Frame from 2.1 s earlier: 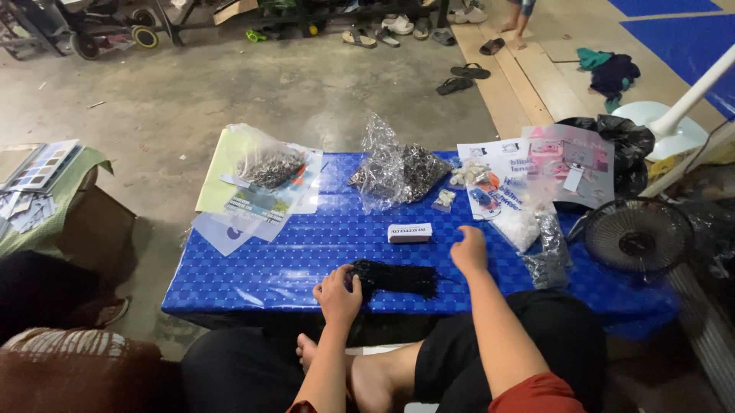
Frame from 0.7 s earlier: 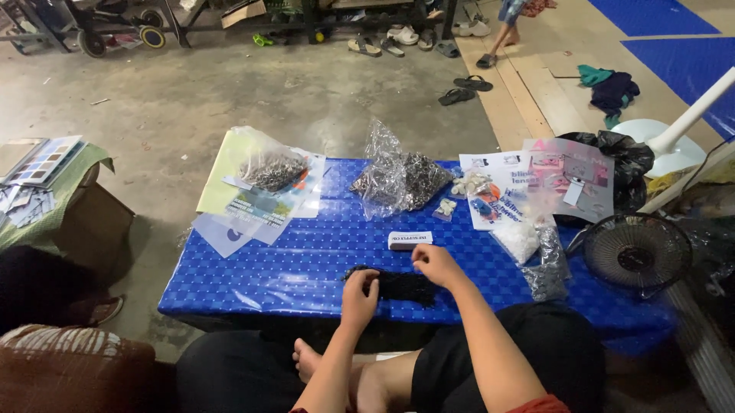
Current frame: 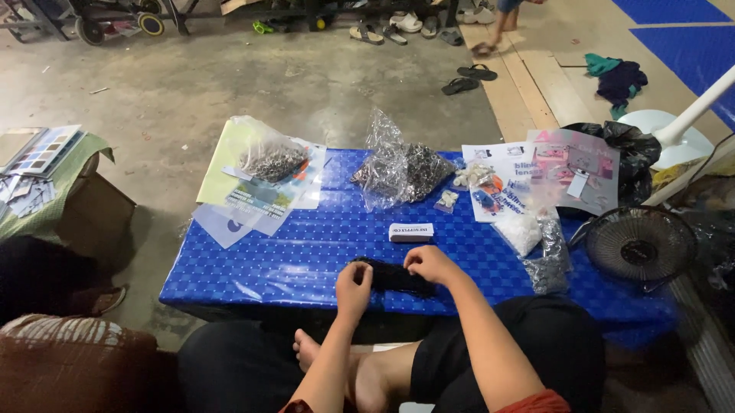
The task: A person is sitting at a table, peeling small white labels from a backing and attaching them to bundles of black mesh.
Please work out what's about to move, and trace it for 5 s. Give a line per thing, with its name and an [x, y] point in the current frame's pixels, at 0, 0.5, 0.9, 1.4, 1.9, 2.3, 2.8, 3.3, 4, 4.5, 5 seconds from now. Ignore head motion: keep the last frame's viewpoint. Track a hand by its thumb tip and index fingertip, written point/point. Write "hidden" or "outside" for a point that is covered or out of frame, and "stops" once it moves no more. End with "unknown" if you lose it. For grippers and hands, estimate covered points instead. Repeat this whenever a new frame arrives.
bundle of black strings: [393, 279] [388, 275] [380, 274] [376, 273] [395, 276] [413, 271] [413, 272] [406, 274] [409, 263] stops
left hand: [371, 268]/[370, 268] [351, 275]/[350, 275] [343, 270]/[341, 266] [352, 269]/[347, 261] [387, 289]/[383, 276] [396, 284]/[395, 270] [392, 289]/[384, 271] [387, 287]/[385, 280] [409, 249]/[419, 213] [399, 237]/[405, 225] [397, 234]/[399, 231]
right hand: [409, 269]/[406, 270] [416, 270]/[414, 274] [387, 289]/[388, 259] [387, 286]/[393, 270] [410, 279]/[408, 269] [434, 275]/[427, 262] [427, 274]/[430, 266] [423, 280]/[417, 277] [431, 252]/[427, 235] [436, 244]/[430, 232] [436, 246]/[431, 237]

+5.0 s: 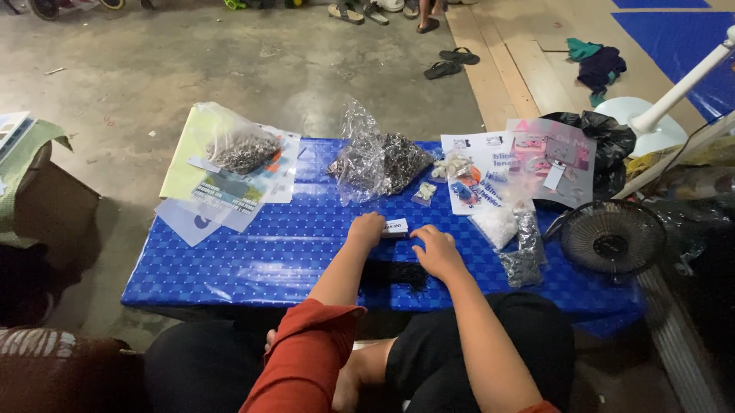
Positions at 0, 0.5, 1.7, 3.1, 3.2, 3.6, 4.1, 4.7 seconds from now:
stack of white printed labels: [392, 227] [381, 240] stops
left hand: [376, 230]/[378, 227] [362, 242]/[367, 238] [363, 248]/[367, 232] stops
right hand: [415, 245]/[409, 236] [408, 249]/[402, 236] [385, 248]/[380, 232] stops

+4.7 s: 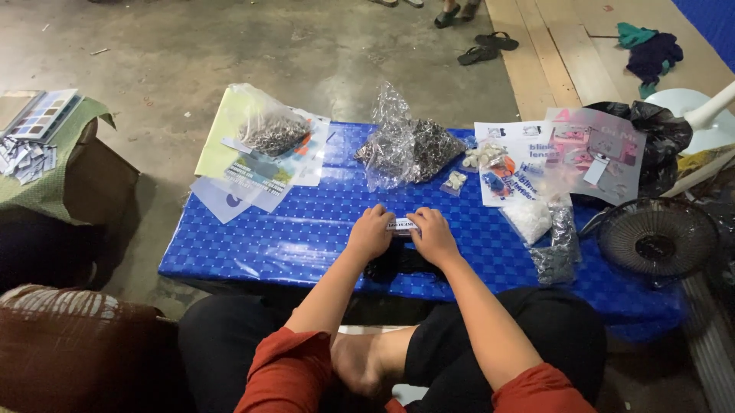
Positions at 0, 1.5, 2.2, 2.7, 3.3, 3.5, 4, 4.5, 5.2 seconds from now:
single white printed label: hidden [383, 198] [394, 228] [425, 223] [410, 259] [407, 262] [422, 249] [444, 234] [399, 246]
left hand: [390, 233]/[392, 219] [377, 210]/[373, 207] [390, 246]/[384, 241] [374, 256]/[374, 252] [381, 247]/[381, 244] [380, 250]/[381, 246] [391, 253]/[392, 250] [369, 252]/[369, 251] [389, 245]/[380, 237]
right hand: [411, 231]/[407, 219] [420, 221]/[424, 205] [397, 228]/[397, 226] [427, 220]/[425, 216] [398, 252]/[396, 240] [391, 255]/[390, 249] [413, 241]/[411, 231] [440, 225]/[440, 210] [387, 248]/[381, 235]

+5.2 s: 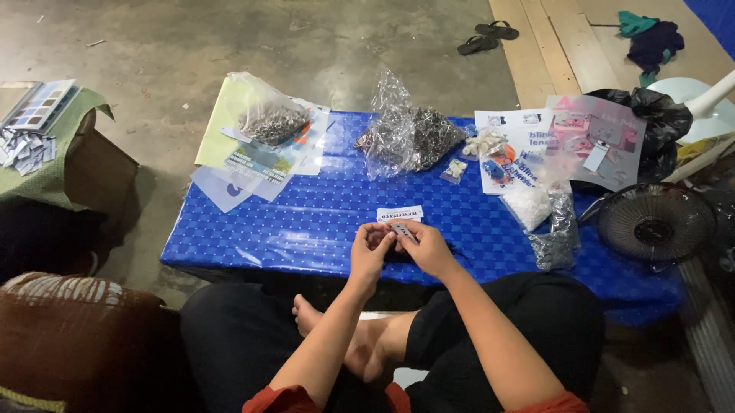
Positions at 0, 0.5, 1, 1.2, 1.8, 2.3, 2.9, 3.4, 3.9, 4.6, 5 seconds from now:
single white printed label: [404, 234] [415, 227] [401, 247] [400, 249] [398, 251] [396, 248] [393, 248] [396, 243] [396, 242] [422, 226] [434, 217]
left hand: [394, 234]/[385, 226] [389, 239]/[389, 233] [385, 232]/[387, 232] [381, 232]/[382, 231] [382, 235]/[383, 233] [384, 237]/[381, 230] [386, 242]/[383, 241] [389, 242]/[385, 244] [386, 240]/[379, 242] [385, 250]/[380, 249] [396, 263]/[392, 262]
right hand: [392, 236]/[386, 224] [409, 228]/[404, 216] [398, 240]/[395, 232] [395, 243]/[395, 232] [393, 243]/[393, 233] [393, 245]/[388, 230] [393, 245]/[381, 236] [401, 241]/[391, 233] [400, 242]/[393, 236] [420, 225]/[416, 213] [431, 215]/[432, 203]

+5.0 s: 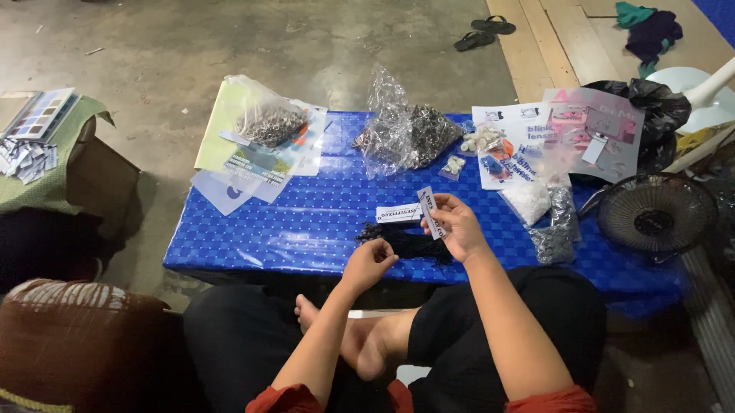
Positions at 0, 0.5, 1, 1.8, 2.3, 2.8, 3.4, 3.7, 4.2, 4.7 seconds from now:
single white printed label: [432, 213] [435, 210] [409, 241] [400, 236] [434, 203] [421, 206] [408, 218] [407, 221] [415, 211] [438, 198]
left hand: [396, 260]/[392, 259] [404, 273]/[403, 269] [401, 252]/[401, 248] [399, 248]/[399, 244] [392, 248]/[395, 242] [405, 235]/[408, 225] [413, 214]/[410, 217] [416, 211]/[413, 215] [413, 210]/[410, 213] [431, 230]/[431, 225]
right hand: [429, 211]/[430, 200] [436, 208]/[436, 199] [414, 239]/[408, 230] [408, 239]/[404, 225] [440, 207]/[442, 201] [426, 213]/[427, 214] [414, 231]/[414, 222] [412, 236]/[409, 214] [417, 222]/[418, 205] [436, 207]/[436, 199]

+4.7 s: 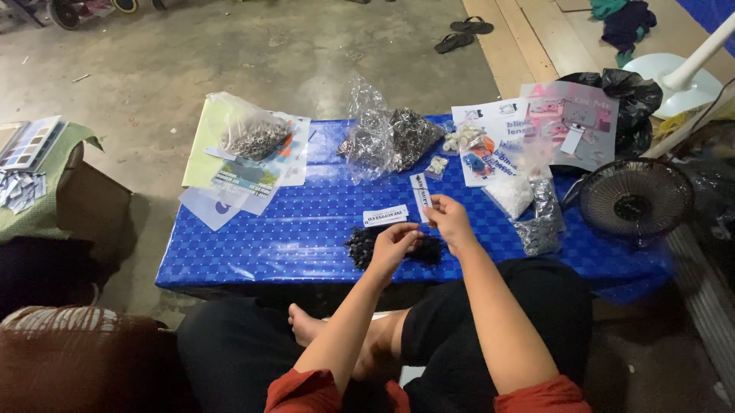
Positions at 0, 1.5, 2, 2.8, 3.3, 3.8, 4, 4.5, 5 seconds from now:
bundle of black strings: [402, 248] [383, 243] [382, 245] [376, 247] [373, 246] [383, 248] stops
single white printed label: [423, 198] [465, 227] stops
left hand: [418, 231]/[418, 226] [365, 256]/[363, 251] [364, 256]/[367, 253] [353, 232]/[355, 228] [345, 226]/[344, 226] [385, 227]/[383, 225] [391, 232]/[390, 230] [384, 241]/[392, 233] [356, 227]/[361, 224]
right hand: [423, 208]/[422, 200] [395, 248]/[392, 248] [393, 253]/[390, 250] [383, 241]/[381, 240] [398, 240]/[387, 230] [392, 229]/[390, 225] [414, 211]/[409, 208] [386, 233]/[383, 224] [371, 255]/[373, 244]

